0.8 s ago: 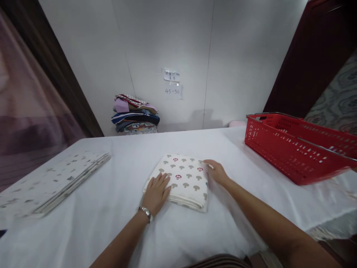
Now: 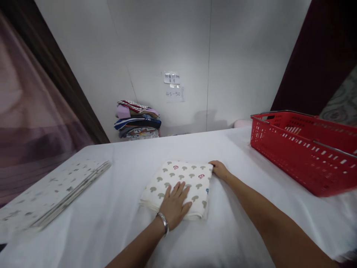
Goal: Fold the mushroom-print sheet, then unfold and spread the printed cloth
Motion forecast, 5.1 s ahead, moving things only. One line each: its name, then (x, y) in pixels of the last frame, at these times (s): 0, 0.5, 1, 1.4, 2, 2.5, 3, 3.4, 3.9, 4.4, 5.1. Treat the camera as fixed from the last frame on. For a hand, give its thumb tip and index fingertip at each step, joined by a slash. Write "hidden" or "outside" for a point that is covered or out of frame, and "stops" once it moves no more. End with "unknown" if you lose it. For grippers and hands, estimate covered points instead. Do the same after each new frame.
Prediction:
mushroom-print sheet: (180, 184) (180, 187) (181, 189) (178, 192) (177, 198) (179, 189) (179, 188) (179, 189) (178, 190) stops
left hand: (190, 203)/(190, 188) (203, 201)/(199, 182) (211, 206)/(209, 186) (212, 206)/(209, 187) (199, 252)/(197, 222) (152, 206)/(159, 201) (158, 205)/(163, 204) (156, 205)/(161, 203) (156, 208)/(162, 204) (156, 208)/(162, 204) (156, 205)/(163, 201)
right hand: (211, 169)/(206, 167) (210, 172)/(204, 166) (211, 169)/(205, 166) (186, 175)/(185, 166) (185, 180)/(183, 170) (184, 219)/(180, 214) (182, 211)/(181, 212) (183, 211)/(182, 214) (183, 214)/(183, 216) (183, 215)/(181, 214) (183, 213)/(179, 214)

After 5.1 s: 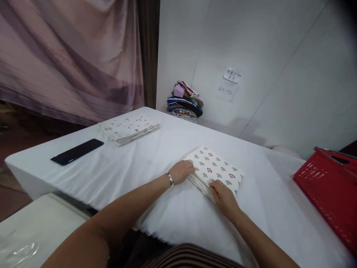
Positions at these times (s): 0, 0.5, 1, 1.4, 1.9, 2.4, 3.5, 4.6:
left hand: (191, 171)/(196, 171) (196, 177)/(195, 180) (194, 178)/(193, 179) (194, 178)/(193, 180) (195, 177)/(195, 178) (196, 177)/(196, 177) (201, 178)/(205, 177) (227, 199)/(224, 201)
right hand: (213, 188)/(208, 188) (213, 187)/(209, 188) (212, 188)/(208, 187) (207, 189)/(204, 186) (206, 184)/(203, 184) (204, 184)/(204, 184) (225, 198)/(220, 194) (243, 171)/(244, 170)

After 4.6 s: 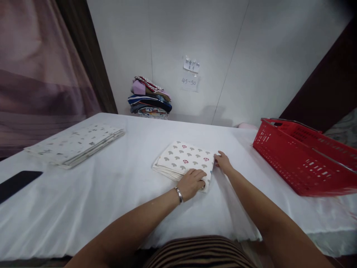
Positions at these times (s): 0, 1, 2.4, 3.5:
left hand: (203, 184)/(202, 187) (200, 187)/(204, 189) (185, 180)/(186, 179) (153, 165)/(154, 165)
right hand: (215, 155)/(216, 153) (212, 153)/(211, 155) (203, 191)/(204, 194) (198, 190)/(193, 187)

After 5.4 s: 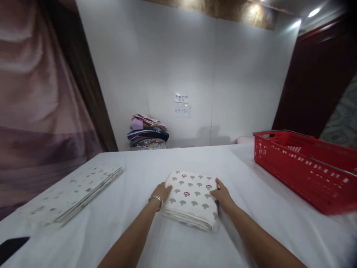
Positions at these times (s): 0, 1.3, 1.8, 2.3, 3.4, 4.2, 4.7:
mushroom-print sheet: (190, 195) (198, 197) stops
left hand: (171, 185)/(167, 186) (173, 178)/(171, 185) (171, 175)/(170, 183) unknown
right hand: (211, 189)/(215, 176) (187, 179)/(187, 172) (185, 180)/(185, 173) (174, 190)/(173, 182) (180, 210)/(174, 203) (180, 232)/(177, 229) (180, 231)/(176, 229)

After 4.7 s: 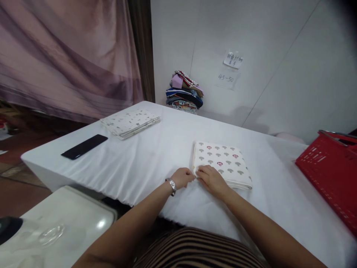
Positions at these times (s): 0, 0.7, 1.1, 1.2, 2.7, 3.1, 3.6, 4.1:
left hand: (195, 177)/(191, 179) (199, 176)/(193, 178) (195, 172)/(193, 173) (194, 173)/(193, 173) (197, 167)/(193, 167) (199, 160)/(194, 157) (197, 161)/(196, 155) (200, 167)/(205, 160)
right hand: (199, 178)/(195, 175) (202, 173)/(198, 173) (202, 172)/(198, 174) (202, 173)/(198, 174) (198, 176)/(195, 173) (198, 173)/(196, 171) (196, 175)/(194, 173) (252, 176)/(250, 178)

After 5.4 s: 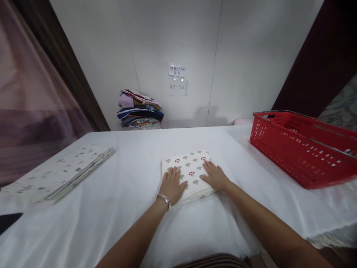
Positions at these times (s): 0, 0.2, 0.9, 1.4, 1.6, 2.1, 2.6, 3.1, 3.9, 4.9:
mushroom-print sheet: (190, 174) (191, 175) (191, 176) (191, 175) (192, 175) (184, 169) stops
left hand: (186, 181)/(181, 170) (186, 181)/(180, 170) (180, 163)/(172, 156) (172, 167)/(163, 168) (173, 168)/(166, 167) (166, 161)/(154, 160) unknown
right hand: (201, 177)/(201, 165) (201, 177)/(202, 166) (196, 161)/(198, 152) (211, 166)/(216, 160) (210, 165)/(211, 166) (203, 166)/(206, 162) (208, 176)/(212, 169) (206, 185)/(202, 175) (205, 188)/(200, 182) (211, 190)/(206, 182)

